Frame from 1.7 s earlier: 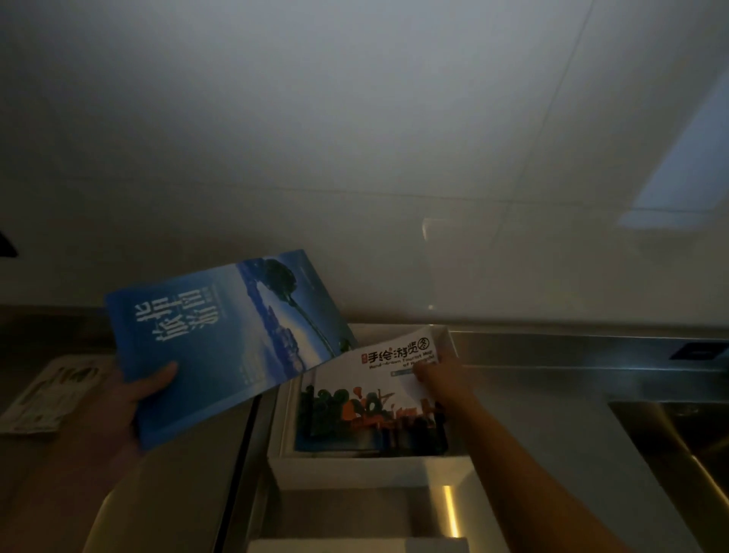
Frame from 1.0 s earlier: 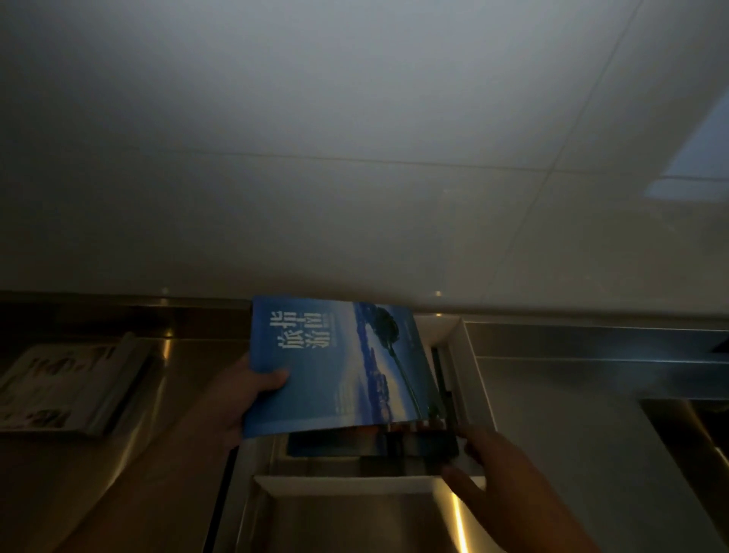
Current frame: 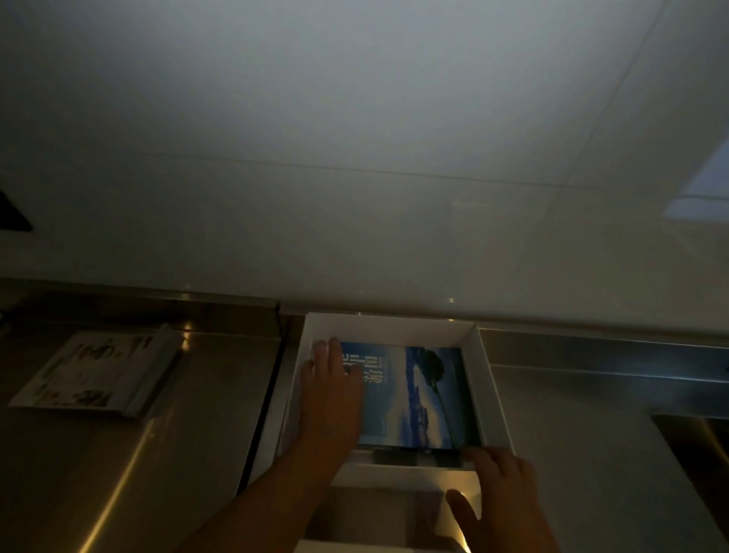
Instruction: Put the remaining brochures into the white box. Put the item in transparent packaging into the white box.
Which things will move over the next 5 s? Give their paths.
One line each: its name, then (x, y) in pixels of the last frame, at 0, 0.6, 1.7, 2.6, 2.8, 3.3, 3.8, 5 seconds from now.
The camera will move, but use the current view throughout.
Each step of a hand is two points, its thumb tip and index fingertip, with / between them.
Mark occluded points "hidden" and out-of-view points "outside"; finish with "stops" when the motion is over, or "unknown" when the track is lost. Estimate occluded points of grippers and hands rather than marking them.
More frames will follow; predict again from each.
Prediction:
blue travel guide brochure: (396, 397) (359, 370) stops
printed cards in transparent packaging: (100, 369) (100, 369) (100, 369) (105, 369) (87, 376) (73, 414) (130, 477) (396, 394)
left hand: (355, 400)/(350, 357) (95, 442)/(112, 404) outside outside outside outside outside (255, 407)/(265, 398)
right hand: (435, 473)/(454, 418) (183, 482)/(178, 461) (45, 467)/(53, 458) (125, 369)/(156, 379) (109, 381)/(110, 390) (83, 428)/(100, 424) (152, 517)/(187, 500) (451, 394)/(447, 395)

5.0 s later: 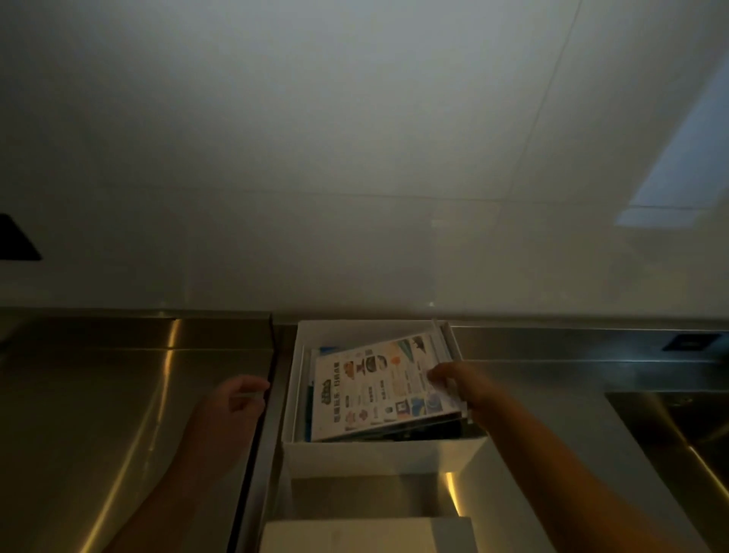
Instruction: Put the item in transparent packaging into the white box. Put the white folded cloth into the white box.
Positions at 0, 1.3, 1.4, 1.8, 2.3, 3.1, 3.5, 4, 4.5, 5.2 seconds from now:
printed cards in transparent packaging: (383, 385) (381, 404) (382, 403) (379, 403) (359, 395) stops
white folded cloth: outside outside outside outside outside outside outside outside outside (7, 453)
left hand: (262, 398)/(271, 387) (282, 380)/(291, 369) (284, 380)/(293, 368) (280, 386)/(287, 373) (198, 419)/(207, 398) outside outside outside outside outside
right hand: (429, 378)/(427, 381) (430, 388)/(431, 376) (429, 391)/(432, 378) (426, 397)/(434, 380) (406, 368)/(418, 348) outside/(16, 422) outside outside outside outside

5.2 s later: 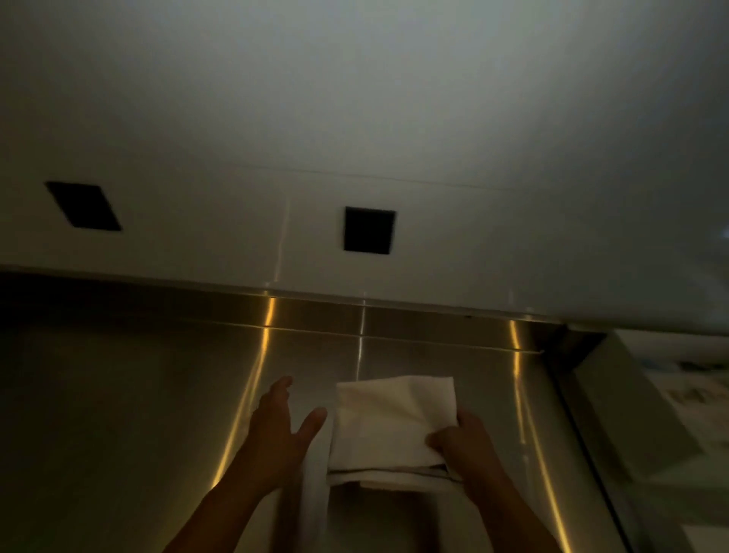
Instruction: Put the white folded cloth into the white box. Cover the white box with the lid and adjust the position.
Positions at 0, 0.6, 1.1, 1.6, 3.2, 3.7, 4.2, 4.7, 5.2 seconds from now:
white folded cloth: (394, 431) (536, 462) (714, 474) outside (679, 406) (679, 406) hidden hidden hidden
white box lid: (709, 540) (709, 540) (709, 540) (709, 540) (709, 540) outside outside outside outside
left hand: (322, 410)/(291, 374) (480, 463)/(430, 413) (683, 485)/(604, 426) (726, 459)/(655, 415) unknown
right hand: (431, 444)/(424, 414) (599, 503)/(589, 453) outside outside unknown

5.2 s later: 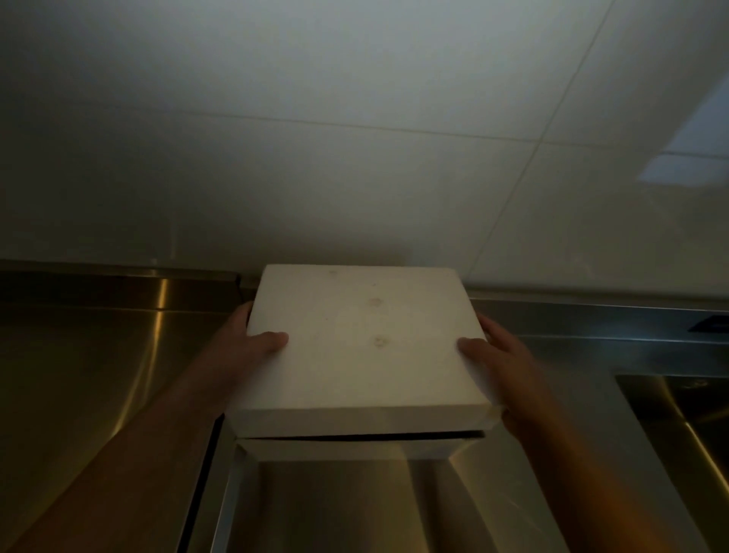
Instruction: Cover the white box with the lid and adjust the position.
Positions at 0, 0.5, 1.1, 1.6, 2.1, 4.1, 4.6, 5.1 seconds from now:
white box lid: (364, 340) (362, 344) (360, 348) (359, 355) (358, 354) outside outside outside
white box: (358, 449) (358, 449) (358, 449) (358, 449) (358, 449) outside outside outside
left hand: (285, 331)/(266, 302) (289, 331)/(271, 299) (271, 315)/(263, 290) (271, 326)/(261, 301) (289, 349)/(278, 339) outside outside outside
right hand: (458, 340)/(461, 314) (452, 345)/(451, 329) (433, 317)/(441, 294) (428, 327)/(435, 307) (431, 338)/(441, 330) unknown

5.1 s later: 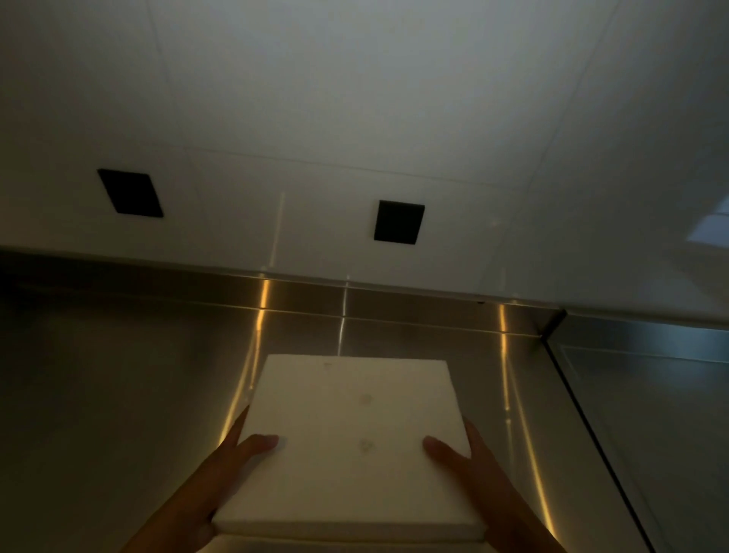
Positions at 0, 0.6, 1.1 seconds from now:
left hand: (276, 445)/(274, 404) (271, 444)/(269, 420) (273, 475)/(245, 421)
right hand: (424, 445)/(437, 413) (425, 441)/(455, 411) (411, 451)/(451, 397)

